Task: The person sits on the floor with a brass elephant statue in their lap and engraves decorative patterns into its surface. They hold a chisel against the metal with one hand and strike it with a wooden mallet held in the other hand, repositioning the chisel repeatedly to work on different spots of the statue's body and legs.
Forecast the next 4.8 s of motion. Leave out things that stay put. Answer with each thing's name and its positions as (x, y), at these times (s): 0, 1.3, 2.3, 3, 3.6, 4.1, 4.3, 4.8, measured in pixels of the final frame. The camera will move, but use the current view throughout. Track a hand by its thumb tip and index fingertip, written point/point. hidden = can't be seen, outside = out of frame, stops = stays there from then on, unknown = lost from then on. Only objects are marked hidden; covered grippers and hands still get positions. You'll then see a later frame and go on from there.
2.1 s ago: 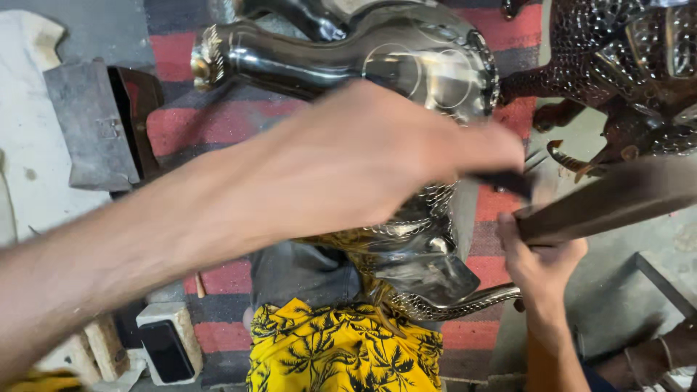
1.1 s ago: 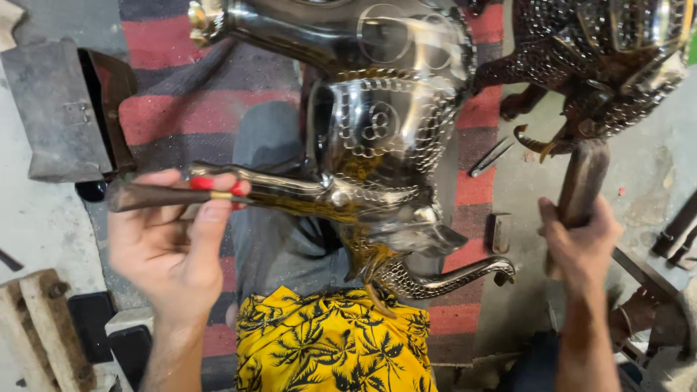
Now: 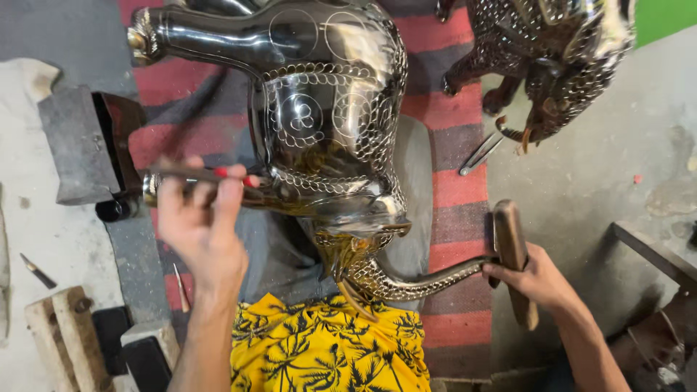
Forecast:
shiny partly engraved brass elephant statue: (325, 125) (305, 144) (281, 98) stops
dark chisel with red band: (207, 175) (151, 145) (295, 151) (342, 130) (357, 144) (391, 176) (400, 193) (343, 124)
flat wooden mallet stick: (514, 261) (397, 321) (561, 110) (435, 34) (434, 101) (587, 183) (594, 220) (541, 130)
left hand: (234, 187)/(204, 164) (173, 161)/(140, 138) (309, 169)/(286, 136) (341, 155)/(332, 119) (347, 163)/(357, 131) (352, 174)/(397, 161) (359, 176)/(412, 182) (340, 154)/(355, 111)
right hand: (485, 267)/(492, 263) (416, 346)/(405, 311) (514, 142)/(522, 106) (507, 114)/(508, 56) (503, 134)/(510, 107) (479, 184)/(486, 193) (470, 202)/(473, 212) (453, 196)/(465, 198)

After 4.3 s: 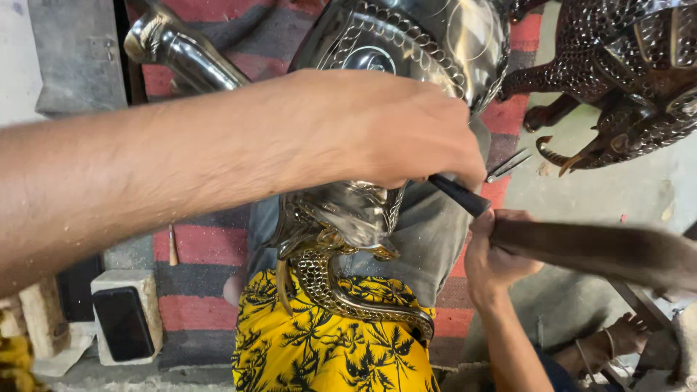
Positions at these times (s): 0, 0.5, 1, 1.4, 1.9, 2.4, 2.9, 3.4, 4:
dark chisel with red band: (457, 194) (453, 115) (411, 111) (398, 112) (390, 114) (382, 117) (418, 121) (434, 154) (441, 199)
flat wooden mallet stick: (599, 250) (576, 157) (573, 70) (503, 58) (408, 100) (370, 66) (517, 60) (494, 149) (512, 230)
left hand: (417, 167)/(471, 186) (429, 145)/(481, 107) (402, 133)/(410, 90) (393, 138)/(399, 98) (389, 142)/(388, 115) (383, 140)/(387, 116) (399, 148)/(414, 111) (411, 165)/(450, 146) (395, 175)/(440, 190)
right hand: (485, 208)/(486, 219) (470, 200)/(482, 203) (560, 141)/(605, 111) (559, 114)/(580, 70) (548, 105)/(545, 71) (543, 112)/(542, 70) (557, 143)/(598, 117) (502, 181)/(531, 184) (474, 206)/(494, 208)

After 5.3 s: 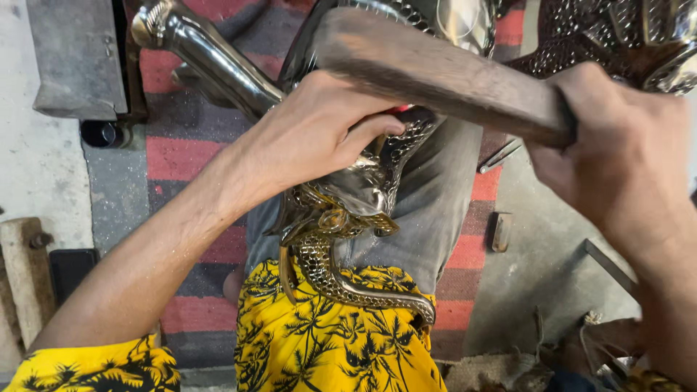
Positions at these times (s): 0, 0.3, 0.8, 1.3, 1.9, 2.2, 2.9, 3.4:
dark chisel with red band: (412, 111) (392, 110) (366, 111) (371, 99) (427, 159) (427, 166) (389, 134) hidden
flat wooden mallet stick: (452, 82) (428, 74) (359, 48) (526, 73) (547, 155) (489, 175) (433, 98) (367, 117)
left hand: (400, 130)/(417, 93) (388, 132)/(396, 101) (374, 136)/(375, 107) (372, 123)/(379, 91) (382, 148)/(435, 145) (386, 158)/(435, 152) (377, 148)/(391, 126) (360, 155)/(363, 135)
right hand: (533, 124)/(568, 99) (526, 118)/(560, 90) (527, 104)/(539, 68) (505, 135)/(545, 117) (477, 187)/(489, 194) (480, 183)/(496, 195) (520, 138)/(551, 116) (504, 124)/(514, 89)

